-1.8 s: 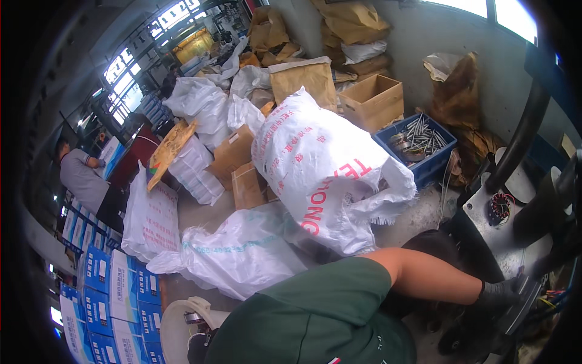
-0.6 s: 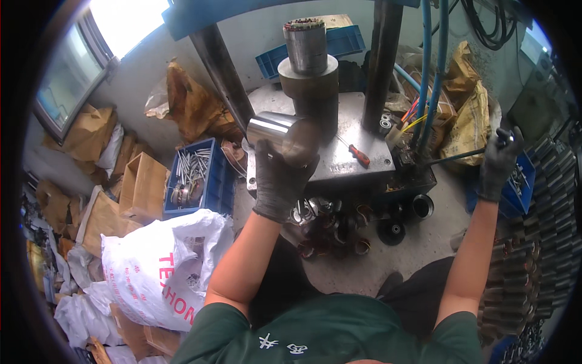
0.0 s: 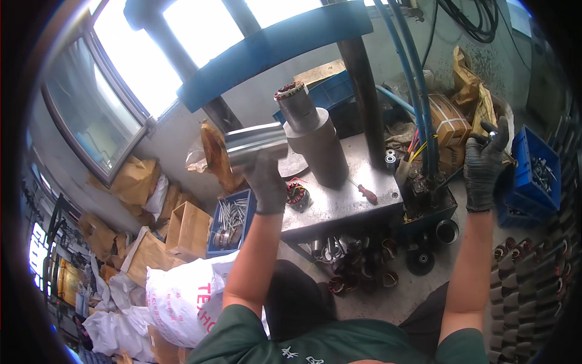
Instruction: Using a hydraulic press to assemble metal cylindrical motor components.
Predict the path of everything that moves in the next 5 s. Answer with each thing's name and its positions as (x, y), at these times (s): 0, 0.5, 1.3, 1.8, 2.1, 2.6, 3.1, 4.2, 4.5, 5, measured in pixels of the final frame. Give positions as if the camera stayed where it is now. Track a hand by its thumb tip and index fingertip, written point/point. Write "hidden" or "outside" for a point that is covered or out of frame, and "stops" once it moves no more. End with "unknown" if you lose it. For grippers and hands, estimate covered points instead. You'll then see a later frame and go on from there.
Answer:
shiny steel motor housing: (256, 146) (265, 101) (280, 69) (274, 69) (276, 70) (284, 75) (289, 73) (295, 86) (295, 82) (294, 80)
press lever with ball knob: (459, 169) (455, 182) (462, 182) (469, 187) (466, 189) (442, 202) (454, 230) (450, 230) (448, 206) (449, 202)
left hand: (268, 153)/(269, 150) (296, 110)/(269, 96) (297, 82)/(268, 62) (287, 70)/(268, 69) (291, 72)/(269, 67) (305, 102)/(288, 96) (314, 100)/(291, 96) (309, 96)/(297, 91) (317, 97)/(295, 89) (280, 86)/(294, 79)
right hand: (476, 139)/(499, 116) (470, 138)/(494, 117) (480, 137)/(490, 126) (492, 141)/(491, 127) (484, 150)/(483, 141) (451, 205)/(463, 190) (460, 289)/(472, 283) (466, 276)/(469, 267) (486, 192)/(478, 171) (470, 190)/(472, 156)

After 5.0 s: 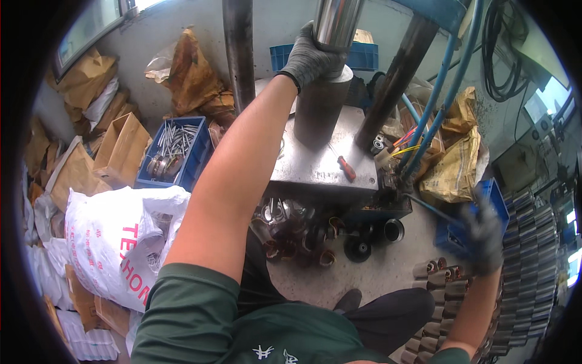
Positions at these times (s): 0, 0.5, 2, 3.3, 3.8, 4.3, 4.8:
shiny steel motor housing: (337, 24) (335, 27) (331, 39) (332, 44) (333, 46) stops
press lever with ball knob: (438, 213) (422, 238) (426, 234) (428, 232) (428, 231) stops
left hand: (322, 20)/(334, 23) (324, 23)/(336, 24) (341, 53)/(319, 36) (341, 58)/(319, 47) (338, 55)/(322, 43) stops
right hand: (462, 212)/(475, 186) (426, 284)/(424, 282) (434, 277)/(433, 269) (440, 273)/(437, 265) (441, 272)/(438, 263) (441, 270)/(437, 261) (449, 264)/(445, 253)

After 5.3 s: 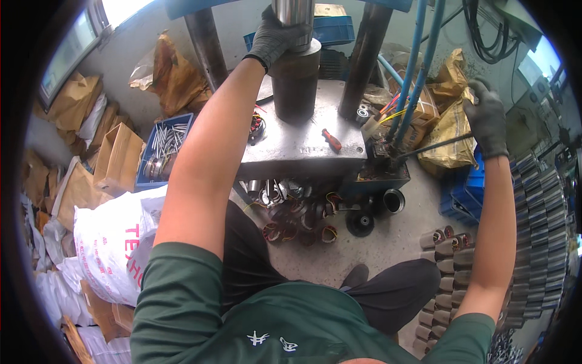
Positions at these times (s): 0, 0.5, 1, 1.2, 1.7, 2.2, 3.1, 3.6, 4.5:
shiny steel motor housing: (294, 20) (283, 38) (270, 101) (275, 102) (240, 94) (252, 92) (362, 182) (414, 275) (467, 340)
stator with red windings: hidden (281, 21) hidden hidden hidden hidden hidden (418, 274) (471, 340)
grey metal spacer sleeve: hidden hidden hidden hidden (301, 132) (310, 34) (292, 37) stops
press lever with ball knob: (443, 144) (445, 141) (424, 182) (428, 186) (440, 193) stops
left hand: (306, 26)/(282, 2) (300, 53)/(271, 30) (271, 98)/(277, 95) (278, 101)/(279, 95) (249, 93)/(245, 87) (262, 94)/(250, 87) (328, 174)/(341, 142) (298, 133)/(297, 122) (288, 149)/(293, 140)
right hand: (469, 100)/(471, 84) (464, 77)/(479, 78) (430, 197)/(437, 175) (346, 171)/(351, 132) (305, 151)/(318, 111) (299, 46)/(322, 29) (388, 194)/(380, 183) (414, 277)/(411, 278) (469, 341)/(465, 340)

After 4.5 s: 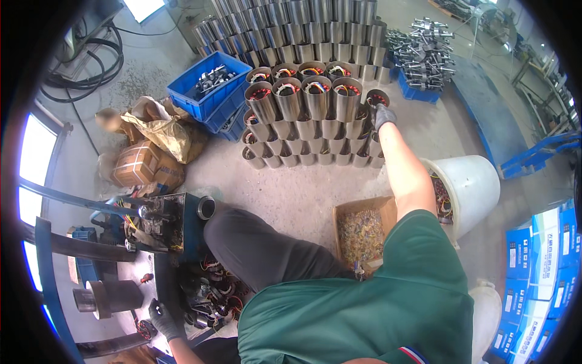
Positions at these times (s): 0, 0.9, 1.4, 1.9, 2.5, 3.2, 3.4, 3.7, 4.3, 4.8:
stator with red windings and lead wires: (145, 329) (144, 328) (152, 319) (173, 284) (173, 281) (167, 274) (170, 279) (168, 277) (158, 284) (155, 290)
left hand: (160, 305)/(155, 300) (149, 320)/(140, 319) (154, 318)/(153, 323) (157, 302)/(163, 294) (147, 290)/(160, 285) (166, 285)/(166, 280) (168, 289)/(168, 285) (169, 289)/(162, 285) (149, 300)/(146, 279) (150, 297)/(152, 286)
right hand: (378, 102)/(376, 108) (331, 162)/(328, 159) (161, 290)/(154, 291) (161, 269)/(168, 277) (156, 266)/(160, 277) (161, 283)/(153, 267) (168, 293)/(152, 274) (161, 290)/(148, 274) (151, 293)/(150, 291) (161, 294)/(146, 287)

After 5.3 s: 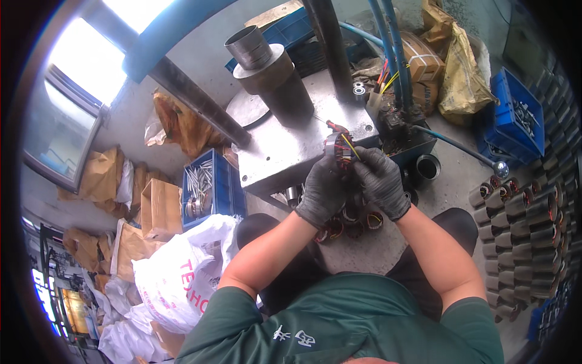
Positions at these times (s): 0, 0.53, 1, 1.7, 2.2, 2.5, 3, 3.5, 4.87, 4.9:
stator with red windings and lead wires: (340, 150) (341, 155) (339, 151) (338, 152) (349, 160) (299, 114) (236, 27) (237, 30) hidden hidden
left hand: (332, 155)/(347, 153) (325, 157)/(349, 152) (334, 158)/(348, 150) (332, 160)/(346, 158) (343, 170)/(351, 154) (307, 128)/(289, 102) (249, 29)/(233, 26) (246, 30)/(234, 30) (286, 289)/(289, 288) (288, 294)/(290, 295)
right hand: (356, 166)/(353, 151) (361, 167)/(354, 154) (365, 157)/(355, 149) (356, 168)/(353, 160) (363, 160)/(363, 153) (369, 158)/(367, 149) (346, 186)/(340, 183) (346, 188)/(339, 184) (381, 204)/(369, 191) (381, 201)/(370, 189)

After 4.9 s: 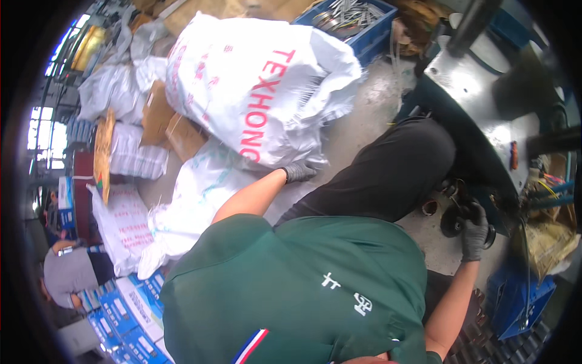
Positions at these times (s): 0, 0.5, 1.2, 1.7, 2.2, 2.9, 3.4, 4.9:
pale mauve cloth rag: hidden hidden (292, 197) (294, 197) (362, 123) (386, 79) (373, 93) (357, 76)
left hand: (318, 172)/(317, 173) (274, 194)/(280, 184) (287, 234)/(285, 236) (284, 188)/(285, 193) (353, 119)/(355, 109) (359, 77)/(363, 60) (301, 189)/(298, 185) (308, 159)/(311, 155)
right hand: (464, 217)/(470, 202) (467, 210)/(468, 200) (458, 213)/(459, 204) (451, 219)/(452, 209) (452, 240)/(455, 232) (433, 103)/(434, 81) (385, 83)/(385, 78) (379, 70)/(384, 69)

